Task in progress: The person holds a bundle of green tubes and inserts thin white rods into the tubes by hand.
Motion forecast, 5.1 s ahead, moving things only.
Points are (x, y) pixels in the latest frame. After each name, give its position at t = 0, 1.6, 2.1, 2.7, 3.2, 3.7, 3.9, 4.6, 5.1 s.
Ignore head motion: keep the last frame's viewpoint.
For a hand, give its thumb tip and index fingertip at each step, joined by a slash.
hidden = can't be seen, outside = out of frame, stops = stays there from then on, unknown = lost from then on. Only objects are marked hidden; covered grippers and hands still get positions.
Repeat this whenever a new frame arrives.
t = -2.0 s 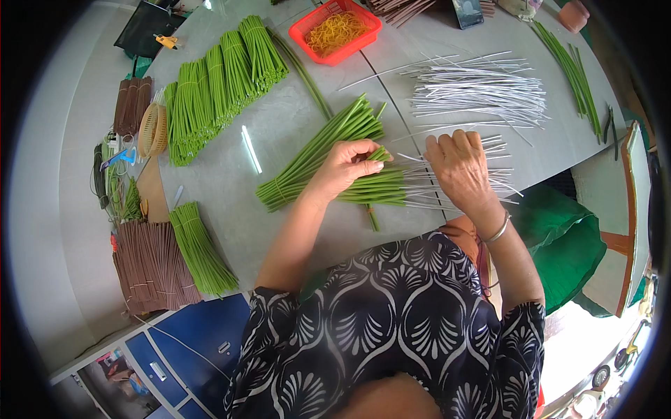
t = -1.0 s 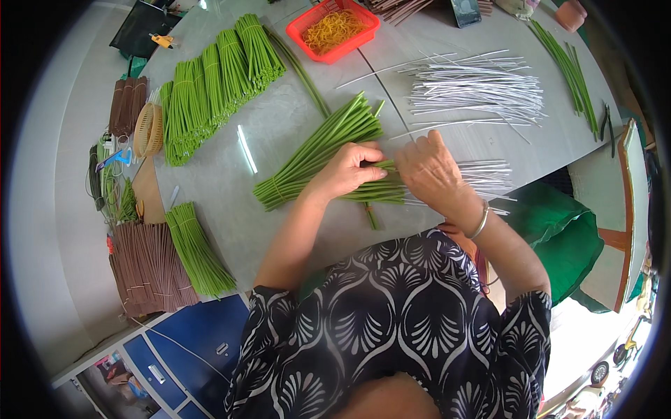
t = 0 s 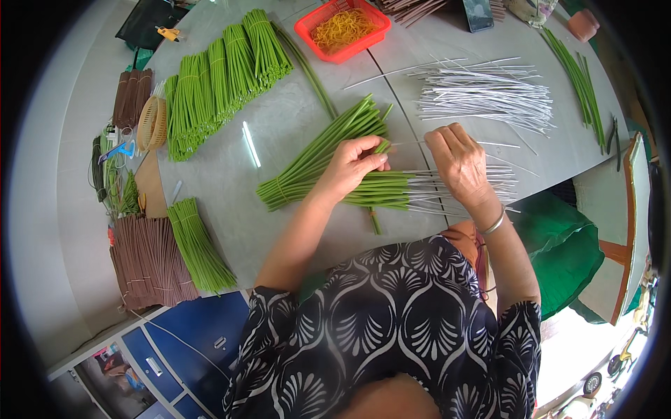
banded bundle of green tubes: (326, 163) (328, 170) (326, 169) (329, 167) (372, 164) (387, 168) (415, 163) (365, 173) (336, 176)
few thin white rods: (451, 142) (453, 161) (452, 166) (453, 172) hidden hidden hidden hidden hidden
left hand: (387, 156)/(390, 157) (388, 162)/(394, 159) (388, 167)/(392, 167) (394, 173)/(398, 171) (427, 173)/(436, 165) (439, 177)/(447, 170) (460, 176)/(466, 169) (430, 189)/(436, 180) (376, 176)/(378, 159)
right hand: (436, 152)/(432, 142) (432, 157)/(433, 154) (435, 175)/(431, 164) (435, 178)/(434, 170) (486, 174)/(491, 157) (546, 173)/(525, 154) (579, 196)/(570, 177) (464, 218)/(486, 184) (420, 227)/(430, 189)

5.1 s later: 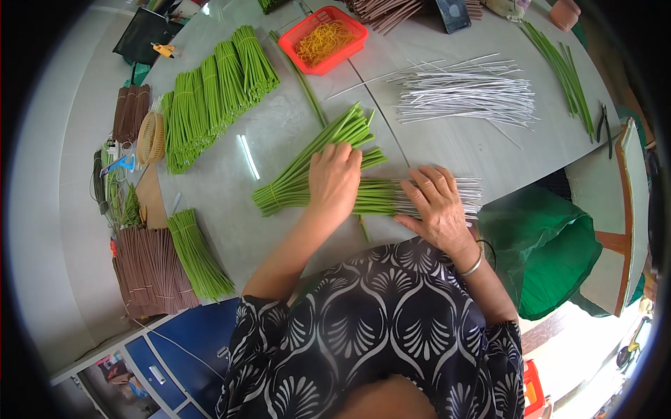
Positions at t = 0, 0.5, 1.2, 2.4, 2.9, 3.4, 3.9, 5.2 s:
banded bundle of green tubes: (319, 174) (335, 160) (289, 176) (290, 177) (296, 177) (292, 175) (295, 173) (296, 180)
handful of thin white rods: hidden hidden (439, 110) (425, 182) (411, 183) (407, 170) (417, 174) (410, 176)
left hand: (357, 173)/(357, 156) (390, 166)/(388, 163) (334, 151)/(344, 151) (342, 175)/(349, 170) (347, 179)/(356, 176) (340, 168)/(349, 160) stops
right hand: (401, 219)/(407, 181) (431, 211)/(434, 173) (439, 118)/(432, 106) (431, 190)/(424, 184) (419, 190)/(412, 183) (412, 179)/(405, 160) (425, 182)/(416, 169) (412, 184)/(406, 166)

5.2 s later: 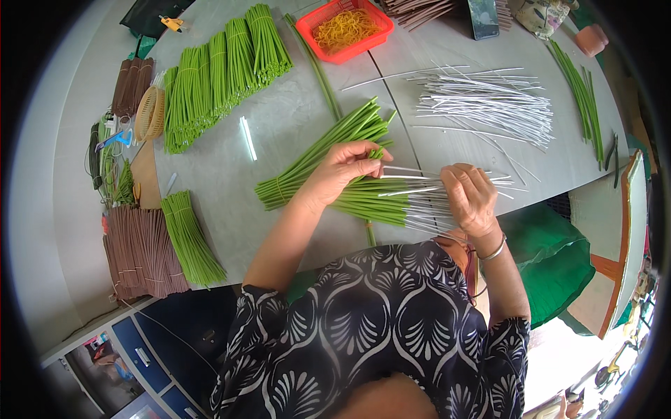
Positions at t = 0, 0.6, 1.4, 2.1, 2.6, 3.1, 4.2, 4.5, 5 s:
banded bundle of green tubes: (326, 171) (324, 168) (321, 168) (325, 164) (327, 167) (326, 169) (338, 161) stops
handful of thin white rods: (446, 181) (447, 182) (451, 176) (443, 181) (456, 174) (465, 181) (468, 171) (468, 171) (476, 164)
left hand: (381, 164)/(389, 158) (380, 171)/(389, 166) (380, 164)/(392, 153) (390, 167)/(398, 163) (388, 165)/(398, 156) (385, 159)/(397, 159) (387, 155)/(386, 137) (380, 155)/(385, 151) (396, 146)/(399, 131)
right hand: (445, 189)/(444, 172) (450, 190)/(446, 173) (454, 185)/(450, 161) (446, 186)/(438, 165) (460, 178)/(452, 158) (467, 187)/(457, 168) (456, 171)/(462, 166) (456, 169)/(462, 166) (465, 161)/(469, 154)

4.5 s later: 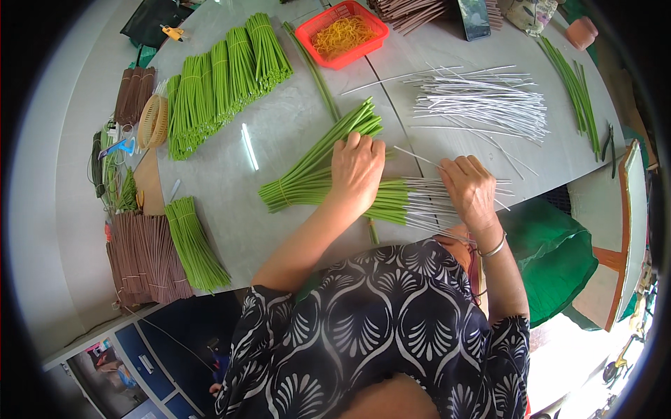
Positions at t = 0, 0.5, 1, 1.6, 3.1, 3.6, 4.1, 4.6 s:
banded bundle of green tubes: (327, 172) (327, 168) (315, 168) (310, 175) (318, 169) (319, 169) (326, 169) (330, 174)
handful of thin white rods: (453, 173) (459, 165) (446, 170) (425, 179) hidden hidden hidden hidden
few thin white rods: hidden hidden hidden hidden (464, 140) (468, 143) (482, 151) (473, 176)
left hand: (367, 162)/(371, 158) (379, 153)/(382, 138) (368, 154)/(374, 141) (369, 176)/(372, 171) (375, 151)/(385, 140) (376, 153)/(384, 142) (384, 162)/(389, 157) (391, 168)/(389, 169)
right hand: (441, 172)/(447, 169) (448, 164)/(451, 156) (434, 169)/(435, 161) (409, 182)/(411, 178) (467, 142)/(468, 138) (472, 148)/(471, 141) (488, 160)/(484, 150) (463, 180)/(464, 175)

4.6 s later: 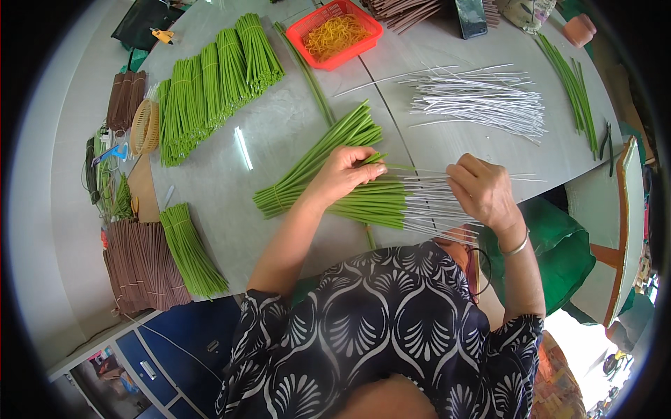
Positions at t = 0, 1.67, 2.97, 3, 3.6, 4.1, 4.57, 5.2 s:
banded bundle of green tubes: (323, 175) (316, 172) (320, 173) (321, 173) (320, 174) (305, 173) (304, 168) (312, 170)
few thin white rods: (468, 176) (449, 167) (444, 168) (445, 168) hidden hidden hidden hidden
handful of thin white rods: hidden hidden hidden hidden hidden (480, 76) (447, 148) (452, 154)
left hand: (384, 168)/(382, 170) (373, 155)/(382, 147) (386, 174)/(392, 167) (386, 175)/(392, 169) (385, 165)/(386, 166) (369, 160)/(374, 159) (363, 152)/(373, 146) (372, 154)/(379, 147)
right hand: (457, 180)/(458, 174) (446, 173)/(441, 156) (441, 170)/(435, 153) (439, 171)/(434, 155) (484, 105)/(480, 90) (479, 83)/(472, 66) (448, 154)/(437, 133) (453, 160)/(442, 142)

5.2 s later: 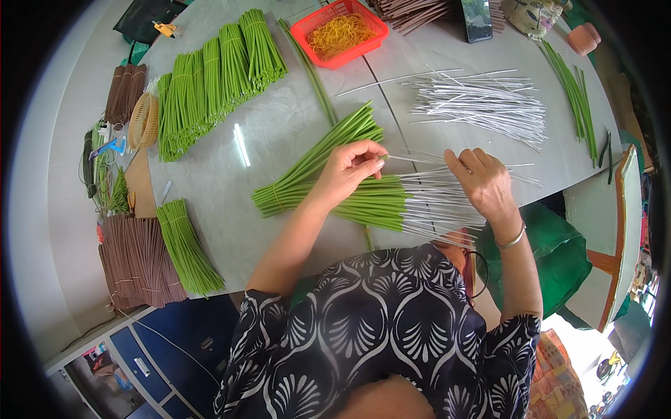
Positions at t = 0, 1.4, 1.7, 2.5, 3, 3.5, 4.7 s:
banded bundle of green tubes: (322, 176) (319, 180) (320, 180) (349, 175) (325, 179) stops
handful of thin white rods: (461, 166) (431, 181) (443, 170) (477, 170) (463, 169) (460, 178) (448, 182)
left hand: (382, 162)/(389, 155) (386, 185)/(387, 178) (381, 183)/(380, 175) (396, 158)/(389, 150) (376, 156)/(386, 147) (375, 161)/(381, 151) (377, 174)/(385, 165)
right hand: (462, 171)/(453, 153) (421, 182)/(413, 167) (433, 170)/(436, 167) (465, 166)/(467, 157) (451, 161)/(451, 148) (449, 173)/(447, 157) (432, 180)/(432, 172)

